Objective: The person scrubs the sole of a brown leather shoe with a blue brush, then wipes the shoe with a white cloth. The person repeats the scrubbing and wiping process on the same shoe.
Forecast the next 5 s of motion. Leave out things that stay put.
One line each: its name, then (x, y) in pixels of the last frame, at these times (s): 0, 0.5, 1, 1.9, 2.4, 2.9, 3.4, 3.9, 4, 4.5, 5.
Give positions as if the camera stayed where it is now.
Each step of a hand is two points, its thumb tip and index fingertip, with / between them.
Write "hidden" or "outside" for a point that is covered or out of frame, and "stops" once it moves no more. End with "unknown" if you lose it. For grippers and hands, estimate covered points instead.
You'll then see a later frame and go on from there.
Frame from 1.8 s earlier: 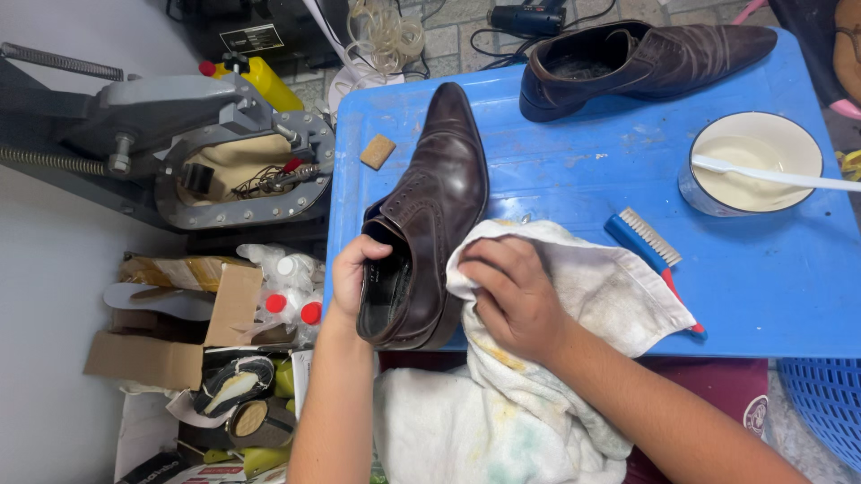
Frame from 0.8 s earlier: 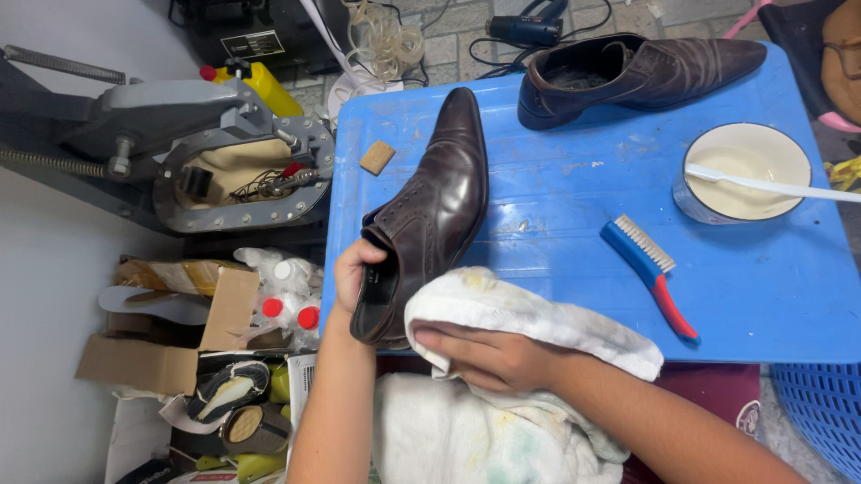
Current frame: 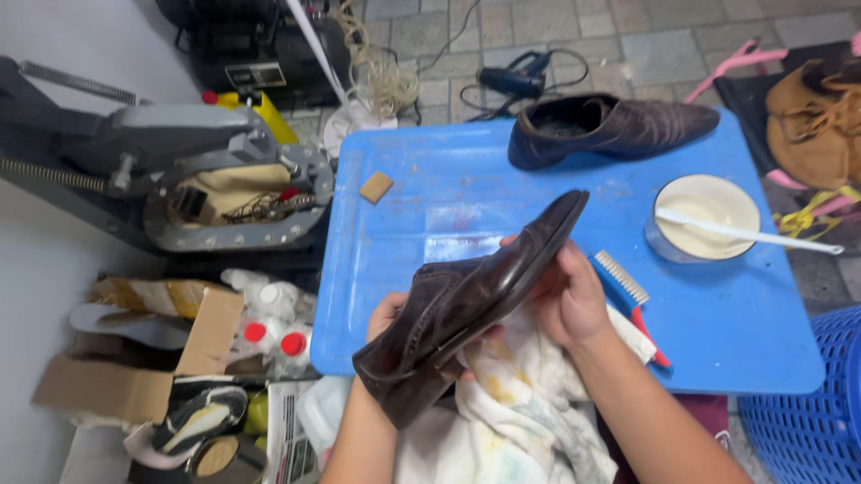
brown leather shoe: (464, 304) (459, 254) (465, 245) (455, 249) (462, 241) (469, 256) (482, 261) (495, 262) (492, 262) (504, 239) (508, 238)
left hand: (405, 293)/(465, 288) (375, 271)/(362, 250) (263, 310)/(221, 279) (526, 227)/(517, 203) (354, 318)/(313, 298) (507, 294)/(472, 202) (489, 248)/(472, 209) (507, 306)/(491, 208) (509, 307)/(493, 208) (478, 290)/(443, 203) (449, 271)/(402, 236)
right hand: (565, 248)/(531, 233) (532, 240)/(555, 217) (536, 234)/(556, 200) (547, 238)/(578, 199) (543, 237)/(573, 197) (571, 235)/(569, 199) (594, 237)/(561, 214) (622, 225)/(589, 209) (592, 241)/(564, 220) (564, 251)/(525, 238) (576, 253)/(537, 234)

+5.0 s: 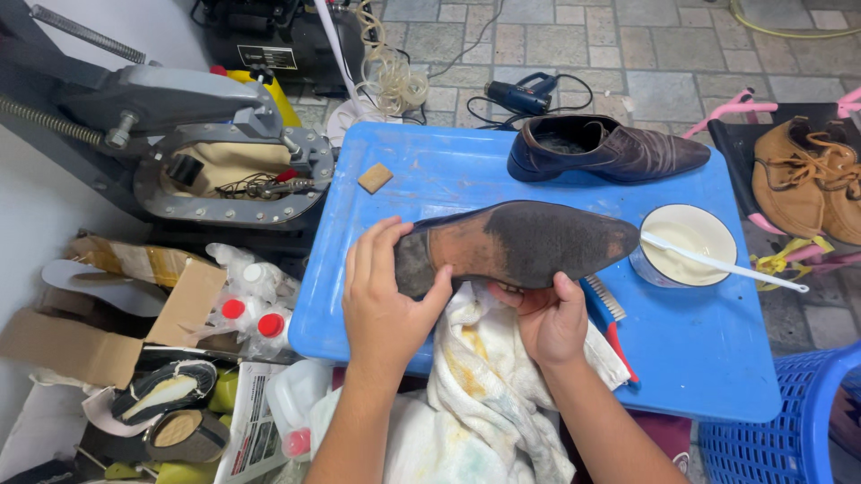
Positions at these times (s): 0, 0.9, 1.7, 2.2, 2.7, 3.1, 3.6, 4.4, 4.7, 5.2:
brown leather shoe: (504, 246) (520, 252) (486, 243) (502, 255) (483, 273) stops
stained white cloth: (478, 390) (478, 390) (498, 382) (520, 389) (523, 396) (520, 402) (534, 403) (529, 410) (549, 406) (554, 408)
blue brush with red handle: (608, 316) (608, 316) (608, 316) (632, 311) (612, 347) (569, 357) (571, 365) (573, 379) (599, 345) (689, 337)
left hand: (444, 269)/(406, 227) (456, 284)/(439, 238) (449, 265)/(424, 227) (469, 303)/(488, 281) (502, 360)/(495, 317) (514, 328)/(519, 305) (585, 370)/(550, 291) (542, 312)/(539, 309) (543, 321)/(533, 268) (559, 335)/(543, 299)
right hand: (562, 273)/(527, 250) (581, 270)/(538, 251) (548, 387)/(553, 361) (642, 346)/(649, 338) (635, 356)/(598, 378) (580, 382)/(553, 378) (570, 391)/(537, 397) (595, 388)/(594, 421) (626, 357)/(613, 386) (707, 371)/(706, 344)

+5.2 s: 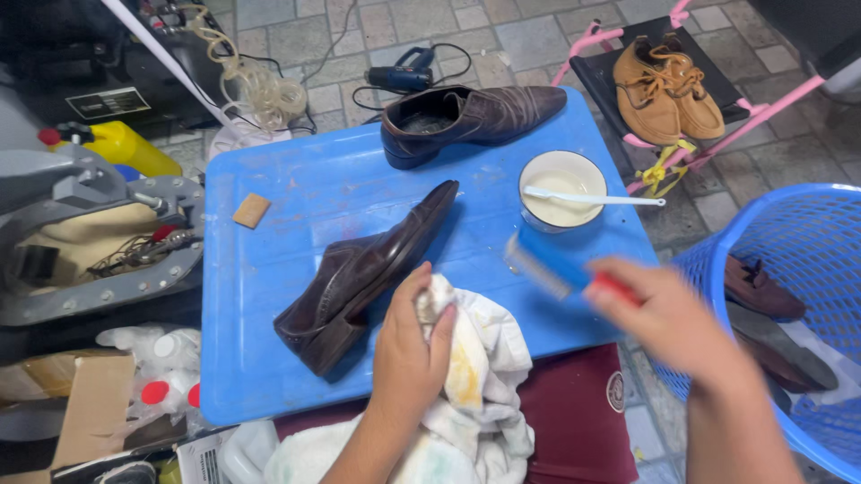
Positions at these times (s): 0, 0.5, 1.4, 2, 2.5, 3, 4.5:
brown leather shoe: (366, 276) (366, 276) (354, 265) (350, 270) (343, 265) (343, 254) (344, 253)
stained white cloth: (471, 376) (487, 388) (435, 398) stops
blue brush with red handle: (568, 270) (584, 194) (565, 192) (574, 176) (539, 183) (409, 253) (430, 244)
left hand: (450, 308)/(428, 278) (490, 343)/(491, 313) (359, 282)/(328, 245) (349, 281)/(322, 240) (346, 309)/(315, 229) (349, 298)/(315, 227) (347, 298)/(312, 230)
right hand: (588, 297)/(586, 271) (598, 210)/(625, 191) (577, 208)/(607, 194) (585, 188)/(609, 178) (545, 204)/(565, 182) (420, 275)/(424, 237) (435, 264)/(448, 236)

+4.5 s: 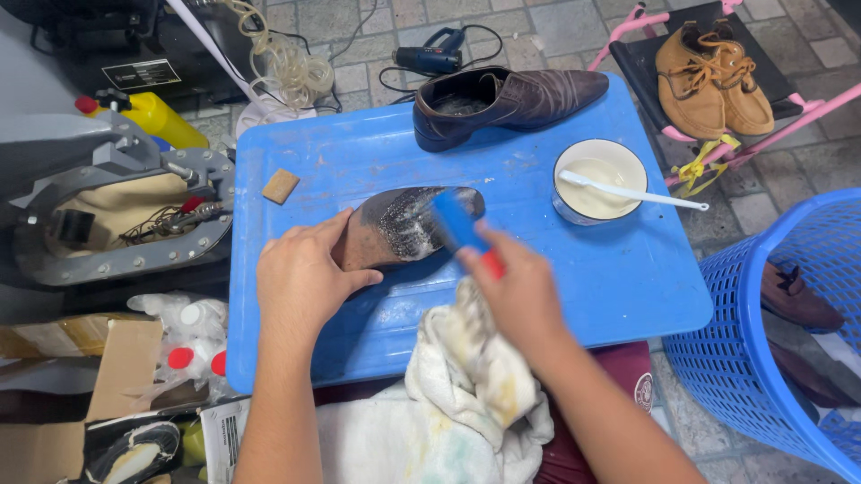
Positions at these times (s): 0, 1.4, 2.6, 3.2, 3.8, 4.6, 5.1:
brown leather shoe: (377, 235) (376, 233) (386, 224) (380, 237) (358, 236) (372, 232) (363, 233)
blue brush with red handle: (465, 233) (502, 217) (391, 236) (491, 220) (439, 229) (356, 257) (363, 273)
left hand: (376, 281)/(346, 209) (375, 279)/(348, 208) (379, 281)/(345, 207) (381, 287)/(351, 211) (360, 287)/(305, 207) (348, 281)/(283, 245) (353, 287)/(280, 253)
right hand: (468, 254)/(483, 227) (497, 230)/(517, 213) (399, 263)/(414, 224) (487, 243)/(503, 222) (436, 253)/(452, 222) (369, 277)/(377, 237) (375, 309)/(386, 262)

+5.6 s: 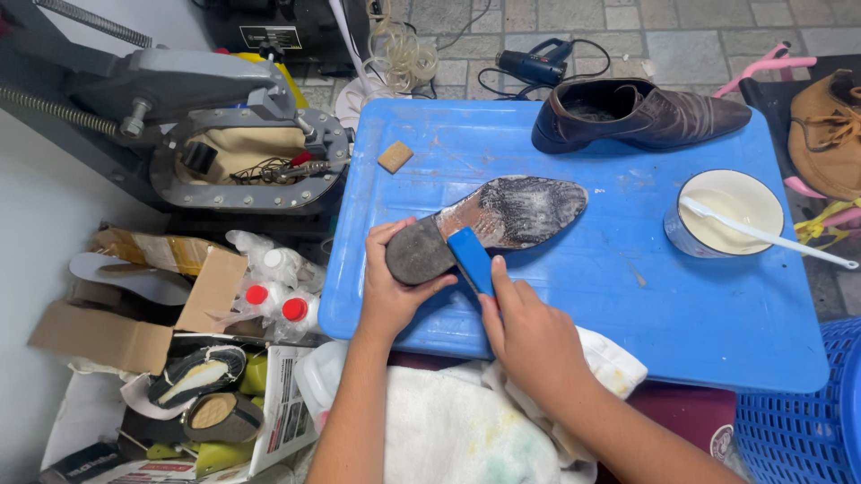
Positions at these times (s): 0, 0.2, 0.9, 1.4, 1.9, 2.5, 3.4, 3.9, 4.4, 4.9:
brown leather shoe: (484, 223) (495, 227) (476, 228) (473, 229) (492, 227) (492, 226) (481, 226) (485, 227) (482, 232) (498, 236)
blue brush with red handle: (475, 263) (458, 224) (499, 217) (490, 216) (476, 250) (466, 234) (500, 242) (517, 250) (510, 256) (755, 233)
left hand: (457, 277)/(401, 223) (460, 281)/(410, 230) (458, 279)/(406, 227) (460, 279)/(408, 229) (462, 279)/(409, 227) (464, 284)/(411, 231) (461, 276)/(409, 223) (461, 278)/(408, 221) (456, 283)/(408, 232) (470, 300)/(425, 238)
right hand: (481, 298)/(495, 255) (467, 261)/(480, 220) (494, 257)/(514, 217) (488, 252)/(510, 213) (486, 279)/(506, 237) (475, 264)/(492, 222) (496, 276)/(517, 240) (511, 283)/(533, 247) (518, 282)/(535, 244) (777, 262)/(784, 228)

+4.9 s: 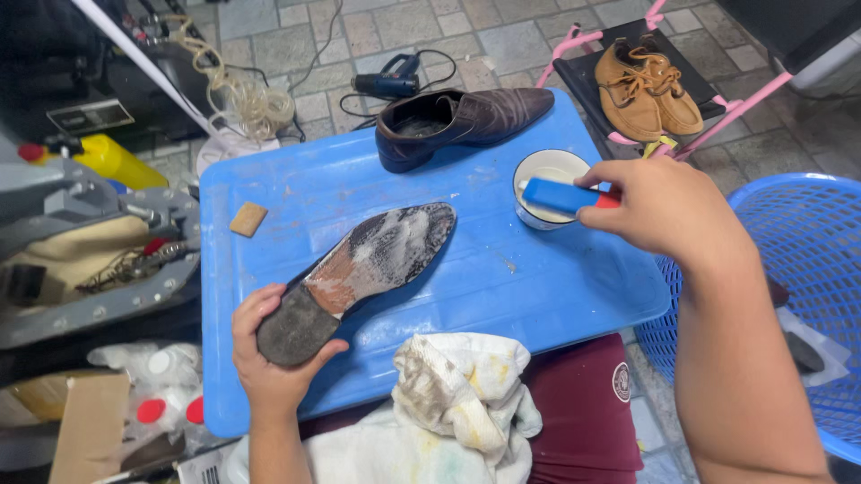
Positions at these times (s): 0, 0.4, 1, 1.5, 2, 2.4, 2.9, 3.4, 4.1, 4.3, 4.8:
brown leather shoe: (355, 272) (366, 269) (356, 271) (355, 262) (357, 259) (356, 259) (359, 258) stops
blue brush with red handle: (569, 198) (575, 201) (552, 196) (422, 267) (464, 236) (398, 268) (404, 258) (428, 230) (365, 269) (452, 229) (456, 228)
left hand: (350, 343)/(276, 302) (348, 328)/(283, 298) (342, 330)/(267, 303) (335, 322)/(265, 294) (326, 317)/(277, 264) (328, 317)/(278, 262) (329, 316)/(282, 266) (328, 318)/(281, 268) (329, 317)/(286, 266) (332, 318)/(290, 266) (334, 315)/(295, 262)
right hand: (590, 219)/(589, 187) (593, 219)/(587, 190) (557, 221)/(556, 184) (426, 296)/(436, 260) (465, 257)/(481, 233) (404, 301)/(416, 264) (409, 289)/(410, 241) (424, 248)/(433, 207) (379, 306)/(374, 259) (449, 251)/(458, 209) (453, 247)/(463, 207)

